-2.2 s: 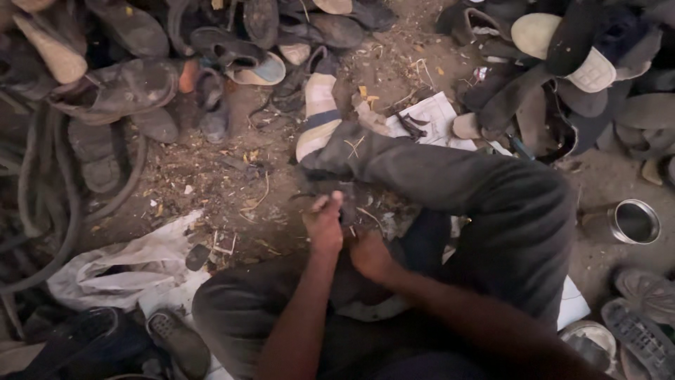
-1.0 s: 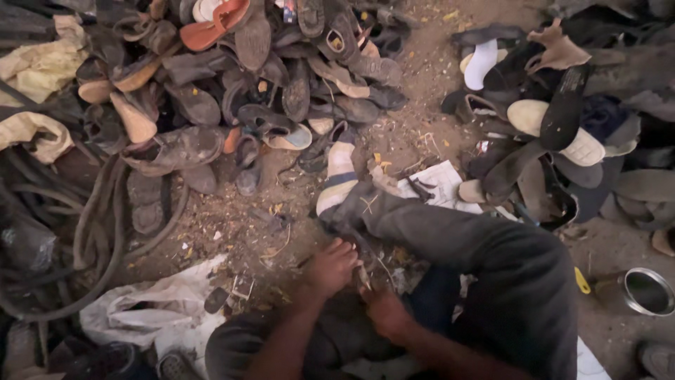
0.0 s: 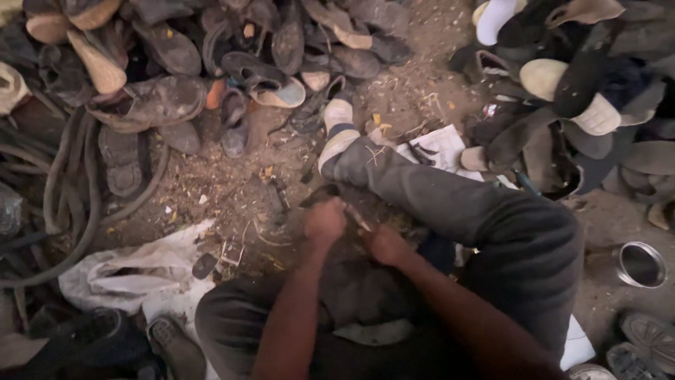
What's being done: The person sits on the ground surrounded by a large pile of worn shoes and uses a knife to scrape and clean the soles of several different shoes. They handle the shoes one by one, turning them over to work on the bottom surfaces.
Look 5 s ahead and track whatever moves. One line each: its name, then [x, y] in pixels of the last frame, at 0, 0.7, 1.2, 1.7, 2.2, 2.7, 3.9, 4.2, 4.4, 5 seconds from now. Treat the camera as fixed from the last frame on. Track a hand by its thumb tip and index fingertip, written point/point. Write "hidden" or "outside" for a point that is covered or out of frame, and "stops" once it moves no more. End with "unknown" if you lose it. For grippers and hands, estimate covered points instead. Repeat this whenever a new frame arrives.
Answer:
knife: [360, 221] [344, 218] [342, 221] [351, 247] [354, 252] [353, 244] [356, 252] [351, 255] [354, 282] [350, 254]
worn black shoe: [325, 201] [317, 206] [313, 214] [313, 215] [317, 224] [320, 201] [325, 227] [323, 224] stops
left hand: [341, 211]/[336, 210] [324, 198]/[318, 194] [323, 199]/[317, 199] [322, 200]/[316, 198] [323, 200]/[319, 202] [328, 210]/[317, 206] [317, 220]/[319, 214] [313, 220]/[311, 210] [306, 212]/[308, 210] [304, 199]/[308, 205]
right hand: [365, 241]/[360, 228] [349, 235]/[347, 230] [356, 250]/[356, 247] [357, 258]/[358, 255] [359, 261]/[361, 257] [355, 254]/[357, 253] [358, 278]/[359, 277] [355, 288]/[356, 285] [349, 293]/[352, 287] [349, 259]/[354, 266]

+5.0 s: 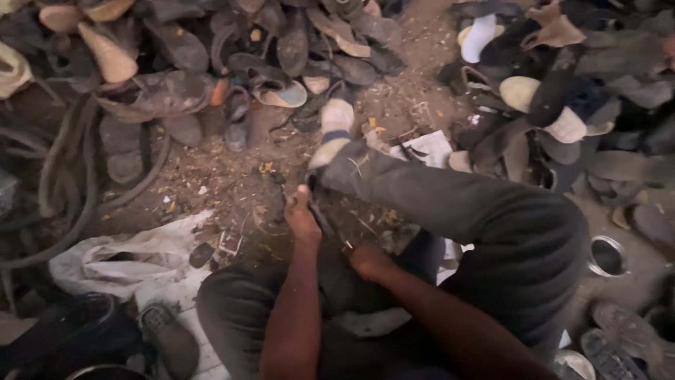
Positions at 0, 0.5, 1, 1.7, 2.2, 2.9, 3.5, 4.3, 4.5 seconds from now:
knife: [347, 244] [353, 225] [332, 207] [327, 224] [361, 232] [334, 234] [335, 210] [342, 203] [349, 199]
worn black shoe: [319, 211] [297, 206] [283, 217] [285, 230] [277, 222] [278, 210] [261, 206] hidden hidden
brown shoe sole: hidden hidden hidden [327, 199] [327, 199] [327, 199] [327, 199] [312, 186] [280, 189]
left hand: [304, 187]/[307, 194] [309, 213]/[305, 201] [312, 216]/[304, 215] [311, 227]/[306, 228] [304, 214]/[281, 214] [303, 208]/[280, 204] [284, 205]/[261, 194] [314, 191]/[297, 196] [268, 221]/[271, 218]
right hand: [346, 248]/[350, 255] [357, 243]/[356, 233] [344, 225]/[334, 211] [345, 234]/[346, 234] [374, 245]/[370, 241] [351, 248]/[354, 252] [349, 238]/[348, 239] [353, 225]/[356, 228] [363, 223]/[363, 217]

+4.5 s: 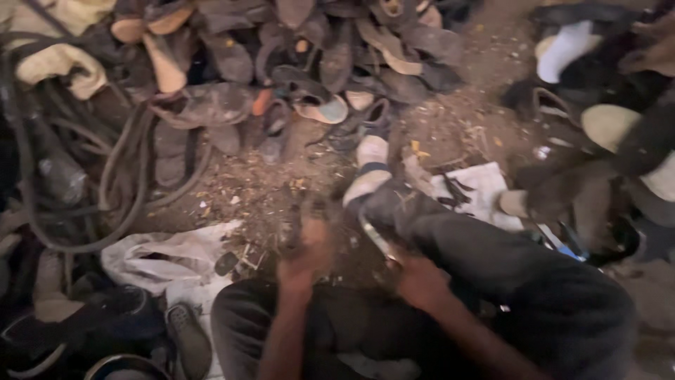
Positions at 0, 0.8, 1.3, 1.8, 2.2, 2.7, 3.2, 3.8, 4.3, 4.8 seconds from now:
knife: [380, 241] [345, 271] [362, 253] [363, 262] [348, 248] [348, 247] [350, 250] [342, 269] [347, 272] [368, 262]
small dusty grey shoe: [274, 132] [270, 133] [305, 217] [329, 225] [327, 227] [326, 227] [329, 235] [327, 229] [345, 233] [345, 234]
left hand: [298, 249]/[302, 246] [285, 132]/[269, 133] [303, 223]/[292, 225] [335, 245]/[330, 226] [333, 249]/[328, 247] [333, 247]/[330, 242] [330, 243]/[329, 240] [329, 241]/[328, 238] [340, 237]/[340, 235] [364, 256]/[352, 255]
right hand: [391, 270]/[393, 262] [360, 293]/[360, 270] [370, 275]/[379, 268] [377, 284]/[381, 276] [358, 263]/[359, 253] [367, 272]/[366, 264] [357, 265]/[358, 261] [344, 273]/[347, 276] [350, 284]/[349, 283] [367, 276]/[367, 274]

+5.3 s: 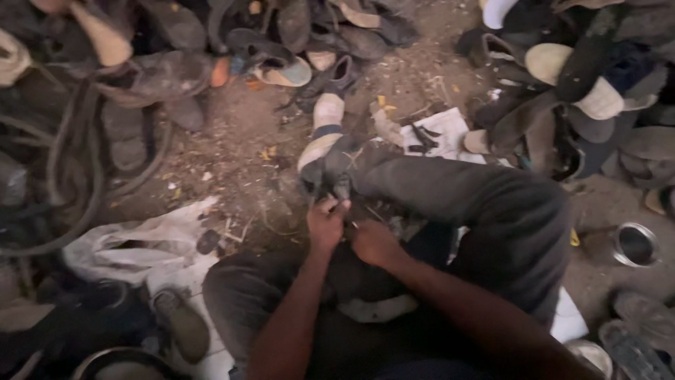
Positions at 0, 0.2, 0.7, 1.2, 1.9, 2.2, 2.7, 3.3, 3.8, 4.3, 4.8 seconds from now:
knife: [353, 224] [362, 245] [352, 221] [340, 228] [361, 200] [346, 200] [333, 204] [324, 231] [359, 247] [358, 217] [364, 237]
small dusty grey shoe: [330, 190] [331, 186] [334, 190] [338, 195] [338, 194] [331, 199] [326, 195] [304, 191] [311, 198] [327, 195] [340, 200]
left hand: [345, 201]/[339, 204] [343, 197]/[337, 202] [327, 185]/[331, 189] [340, 197]/[340, 200] [325, 201]/[318, 196] [320, 201]/[316, 196] [316, 198]/[311, 196] [303, 193]/[302, 196] [321, 223]/[315, 213] [347, 206]/[334, 210] [347, 202]/[349, 200]
right hand: [362, 251]/[364, 249] [365, 258]/[363, 252] [352, 242]/[349, 238] [344, 241]/[345, 238] [364, 213]/[366, 209] [352, 217]/[357, 216] [341, 225]/[344, 225] [335, 254]/[337, 253] [368, 267]/[366, 261] [359, 231]/[361, 229] [365, 257]/[365, 252]

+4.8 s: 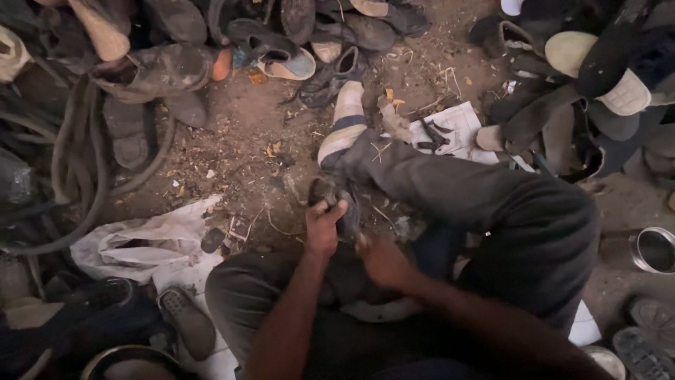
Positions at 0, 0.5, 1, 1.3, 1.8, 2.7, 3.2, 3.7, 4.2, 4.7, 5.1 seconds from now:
knife: [362, 240] [361, 261] [332, 212] [338, 231] [366, 234] [353, 243] [348, 223] [342, 216] [347, 234] [350, 201] [339, 243]
small dusty grey shoe: [335, 204] [330, 211] [306, 216] [308, 227] [284, 239] hidden hidden hidden hidden hidden hidden
large dusty brown shoe: [154, 73] [154, 73] [154, 73] [154, 73] [154, 73] [154, 73] [154, 73] [154, 73] [140, 66] [280, 180] [299, 194]
left hand: [343, 206]/[345, 203] [338, 216]/[333, 202] [322, 223]/[309, 216] [321, 233]/[310, 224] [302, 236]/[283, 226] [447, 203]/[422, 135] [308, 227]/[301, 225] [185, 205]/[184, 197] [112, 80]/[103, 80] [279, 214]/[270, 204] [311, 229]/[309, 223]
right hand: [363, 261]/[362, 256] [365, 286]/[365, 277] [346, 227]/[342, 220] [352, 242]/[350, 238] [385, 255]/[379, 241] [362, 262]/[359, 256] [360, 245]/[357, 233] [364, 244]/[358, 226] [360, 257]/[355, 236] [358, 235]/[360, 210] [359, 276]/[360, 259]

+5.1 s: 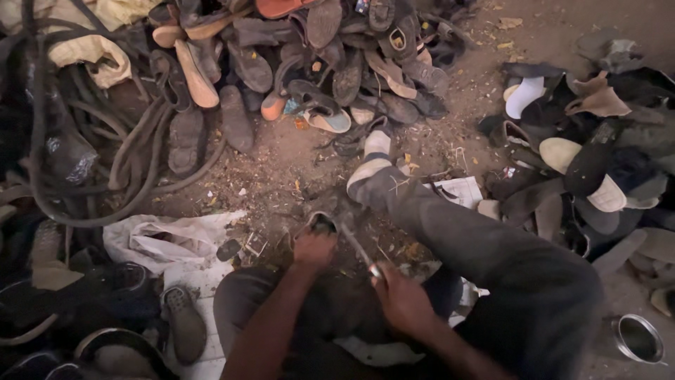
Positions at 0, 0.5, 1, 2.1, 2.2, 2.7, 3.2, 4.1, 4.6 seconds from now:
knife: [361, 251] [344, 235] [356, 256] [373, 283] [374, 279] hidden hidden [375, 249] [351, 248]
large dusty brown shoe: [327, 216] [327, 218] [331, 216] [365, 221] [368, 229] [377, 226] [382, 226] [332, 221] [316, 219]
left hand: [332, 248]/[330, 243] [334, 247]/[335, 238] [331, 236]/[330, 231] [367, 224]/[367, 227] [373, 226]/[368, 229] [383, 220]/[382, 222] [391, 214]/[389, 217] [366, 228]/[363, 226] [349, 210]/[344, 206]
right hand: [374, 281]/[376, 269] [353, 251]/[351, 247] [355, 263]/[353, 254] [374, 296]/[372, 290] [374, 292]/[372, 285] [365, 284]/[364, 285] [352, 286]/[353, 279] [377, 252]/[377, 248] [348, 263]/[348, 257]

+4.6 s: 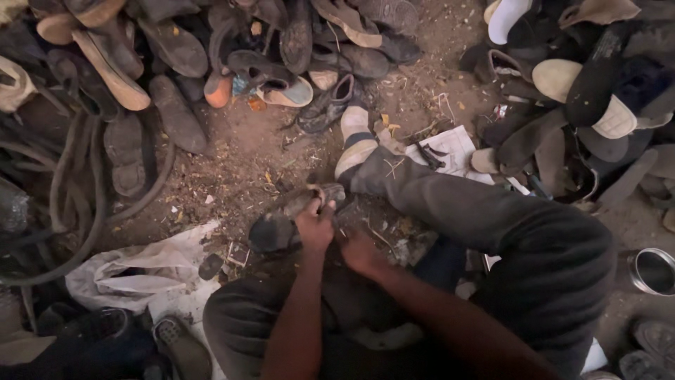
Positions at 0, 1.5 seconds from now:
knife: [343, 234] [341, 252]
large dusty brown shoe: [296, 216] [331, 204]
right hand: [343, 252]/[341, 245] [341, 271]/[339, 263]

